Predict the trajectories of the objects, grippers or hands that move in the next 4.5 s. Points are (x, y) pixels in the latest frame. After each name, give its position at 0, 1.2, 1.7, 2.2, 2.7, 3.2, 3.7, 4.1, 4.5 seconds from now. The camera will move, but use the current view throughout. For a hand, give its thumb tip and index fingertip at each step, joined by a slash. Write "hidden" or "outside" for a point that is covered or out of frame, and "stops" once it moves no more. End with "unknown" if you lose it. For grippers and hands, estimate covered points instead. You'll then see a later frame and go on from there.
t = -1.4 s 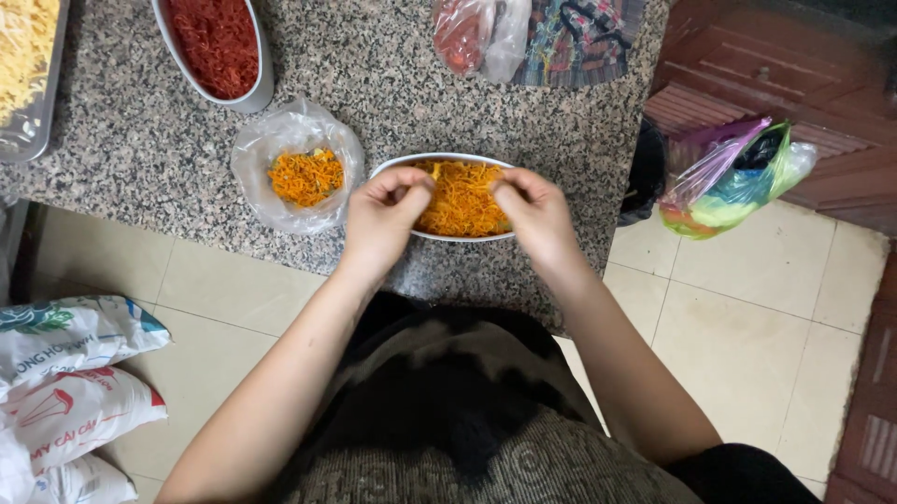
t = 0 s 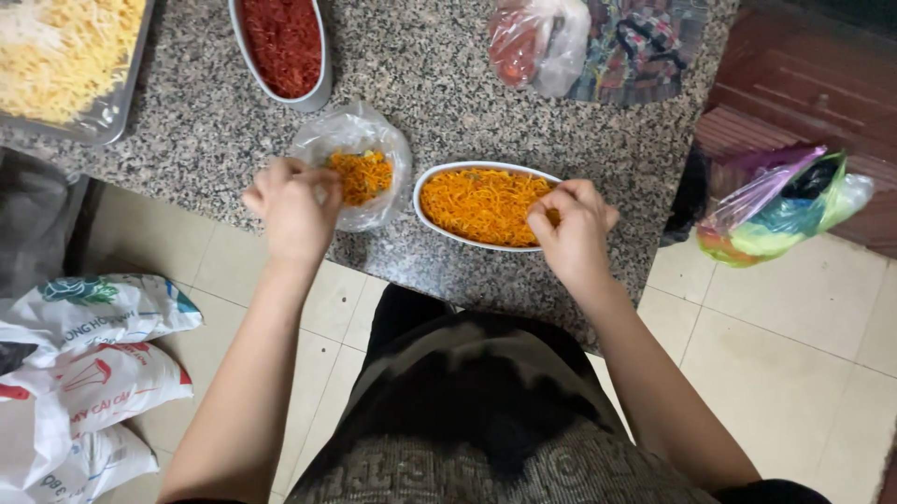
pinch of orange shredded food: hidden (344, 162) (485, 181) (493, 188) hidden hidden hidden hidden hidden
left hand: (333, 191)/(330, 180) (358, 174)/(343, 161) (478, 194)/(468, 183) (477, 196)/(478, 183) (469, 195)/(456, 192) (476, 196)/(475, 180) (472, 192)/(468, 184) (476, 199)/(472, 190) (473, 196)/(473, 196)
right hand: (535, 211)/(541, 209) (542, 214)/(550, 193) (503, 195)/(511, 180) (515, 203)/(526, 195) (531, 199)/(532, 186) (511, 187)/(505, 183) (524, 185)/(522, 187) (502, 195)/(497, 190) (508, 198)/(509, 194)

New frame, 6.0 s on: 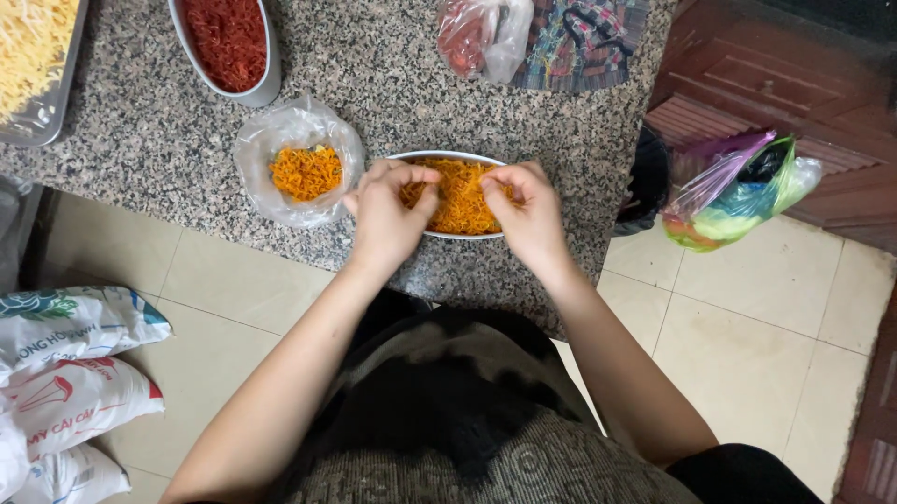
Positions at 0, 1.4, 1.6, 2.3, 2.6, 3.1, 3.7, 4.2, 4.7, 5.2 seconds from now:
pinch of orange shredded food: hidden hidden hidden hidden hidden hidden hidden (298, 165) (434, 172) hidden
left hand: (436, 193)/(432, 184) (439, 201)/(437, 191) (442, 201)/(443, 187) (436, 214)/(423, 193) (322, 201)/(308, 184) (338, 207)/(296, 171) (315, 194)/(311, 188) (294, 171)/(289, 174) (425, 180)/(425, 179) (429, 186)/(432, 186)
right hand: (487, 185)/(487, 184) (490, 191)/(496, 180) (488, 190)/(493, 181) (487, 206)/(494, 181) (510, 197)/(517, 185) (503, 203)/(507, 190) (501, 199)/(502, 189) (495, 200)/(497, 188) (441, 195)/(449, 179) (468, 193)/(468, 166)

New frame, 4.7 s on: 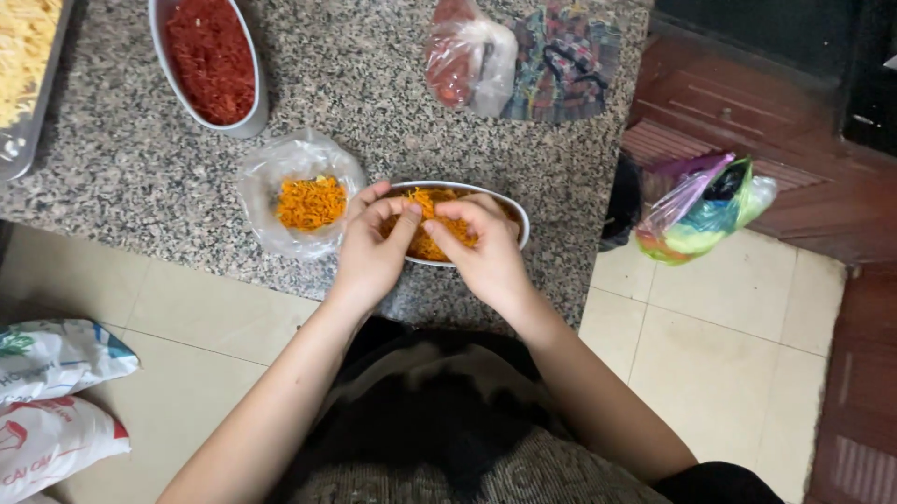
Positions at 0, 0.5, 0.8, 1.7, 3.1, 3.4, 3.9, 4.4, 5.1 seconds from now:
left hand: (415, 212)/(414, 211) (418, 217)/(420, 217) (411, 226)/(404, 218) (377, 233)/(373, 221) (382, 234)/(377, 225) (400, 199)/(396, 191) (417, 231)/(413, 221) (424, 232)/(427, 224) (382, 223)/(374, 218)
right hand: (432, 227)/(439, 212) (457, 224)/(456, 199) (465, 212)/(467, 206) (451, 225)/(454, 207) (462, 226)/(461, 220) (461, 226)/(462, 216) (452, 230)/(451, 220) (444, 229)/(445, 221) (476, 221)/(479, 211)

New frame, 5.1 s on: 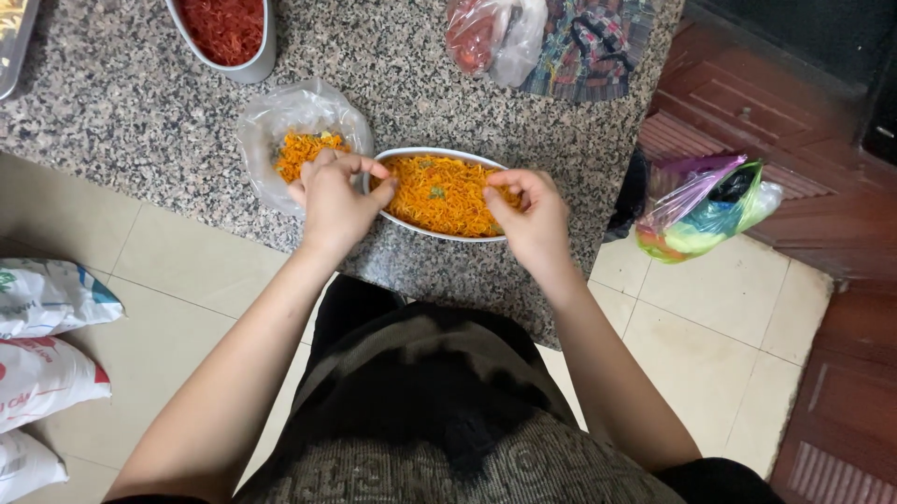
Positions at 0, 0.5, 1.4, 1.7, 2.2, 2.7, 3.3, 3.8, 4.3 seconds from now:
left hand: (393, 186)/(384, 179) (401, 204)/(394, 199) (419, 200)/(415, 193) (421, 203)/(419, 187) (437, 214)/(431, 203) (437, 209)/(431, 198) (432, 223)/(426, 212) (404, 193)/(394, 191) (398, 206)/(388, 197)
right hand: (489, 193)/(493, 184) (484, 200)/(485, 190) (444, 203)/(443, 199) (459, 198)/(457, 194) (452, 202)/(451, 197) (451, 204)/(449, 197) (468, 212)/(469, 206) (495, 200)/(492, 189) (500, 211)/(500, 201)

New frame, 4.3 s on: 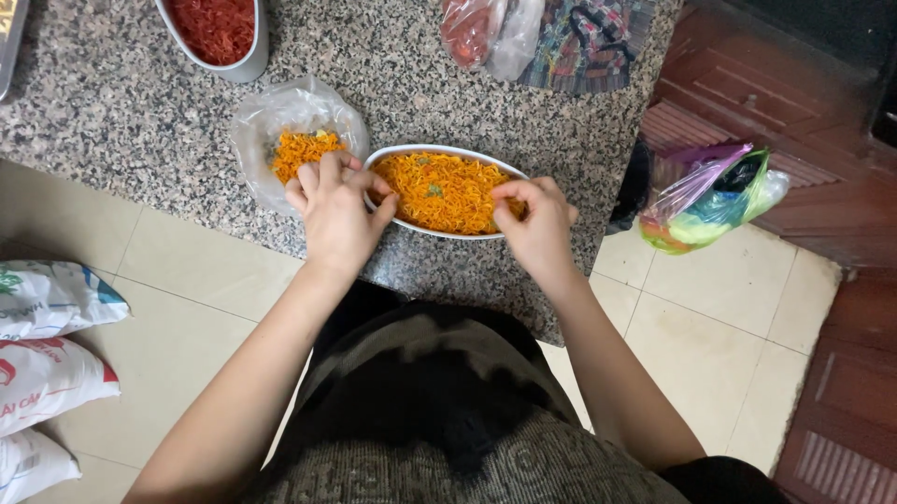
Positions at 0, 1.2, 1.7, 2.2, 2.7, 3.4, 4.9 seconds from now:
left hand: (394, 202)/(384, 194) (414, 212)/(411, 199) (405, 216)/(403, 200) (449, 207)/(449, 199) (448, 199)/(446, 195) (450, 208)/(442, 195) (465, 200)/(457, 190)
right hand: (498, 206)/(498, 195) (502, 192)/(505, 182) (503, 195)/(509, 187) (491, 185)/(477, 183) (470, 192)/(461, 188) (460, 208)/(465, 196) (475, 198)/(476, 190)

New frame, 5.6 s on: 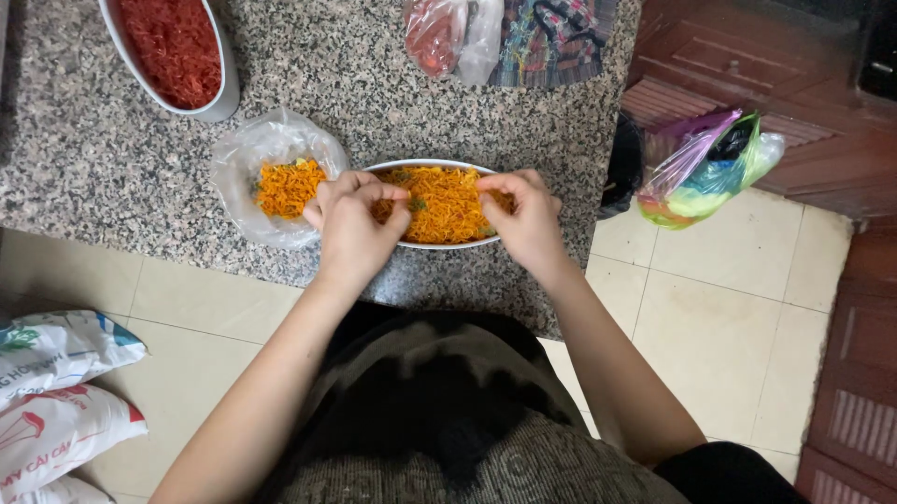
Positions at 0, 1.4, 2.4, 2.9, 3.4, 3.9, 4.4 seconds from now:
left hand: (405, 211)/(402, 201) (413, 227)/(413, 211) (429, 210)/(430, 204) (432, 218)/(427, 209) (405, 202)/(405, 194) (411, 217)/(401, 212) (350, 214)/(344, 190)
right hand: (484, 200)/(482, 189) (456, 206)/(458, 196) (447, 210)/(448, 199) (445, 211)/(445, 201) (475, 196)/(472, 193) (466, 204)/(472, 201) (497, 198)/(501, 188)

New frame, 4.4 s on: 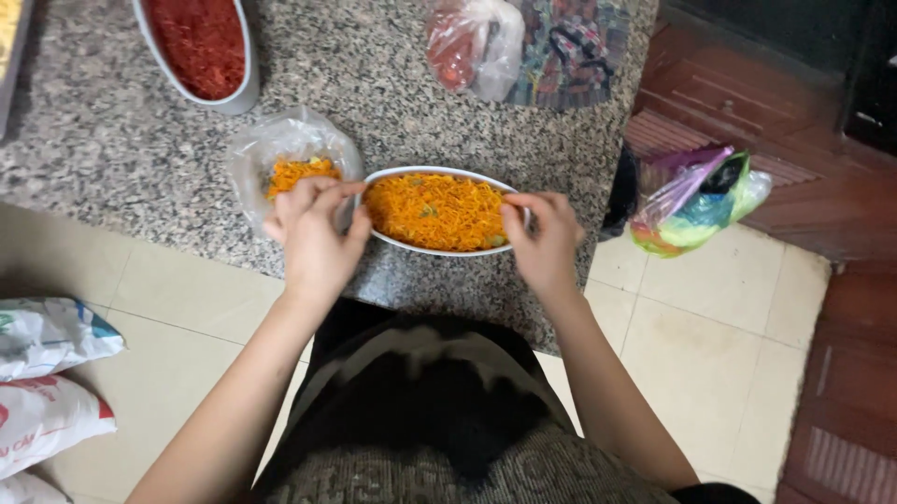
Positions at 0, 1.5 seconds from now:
clear plastic bag of orange shredded food: (296, 171) (313, 151)
left hand: (366, 216)/(363, 192) (256, 170)/(249, 132)
right hand: (508, 211)/(513, 202) (435, 182)/(458, 130)

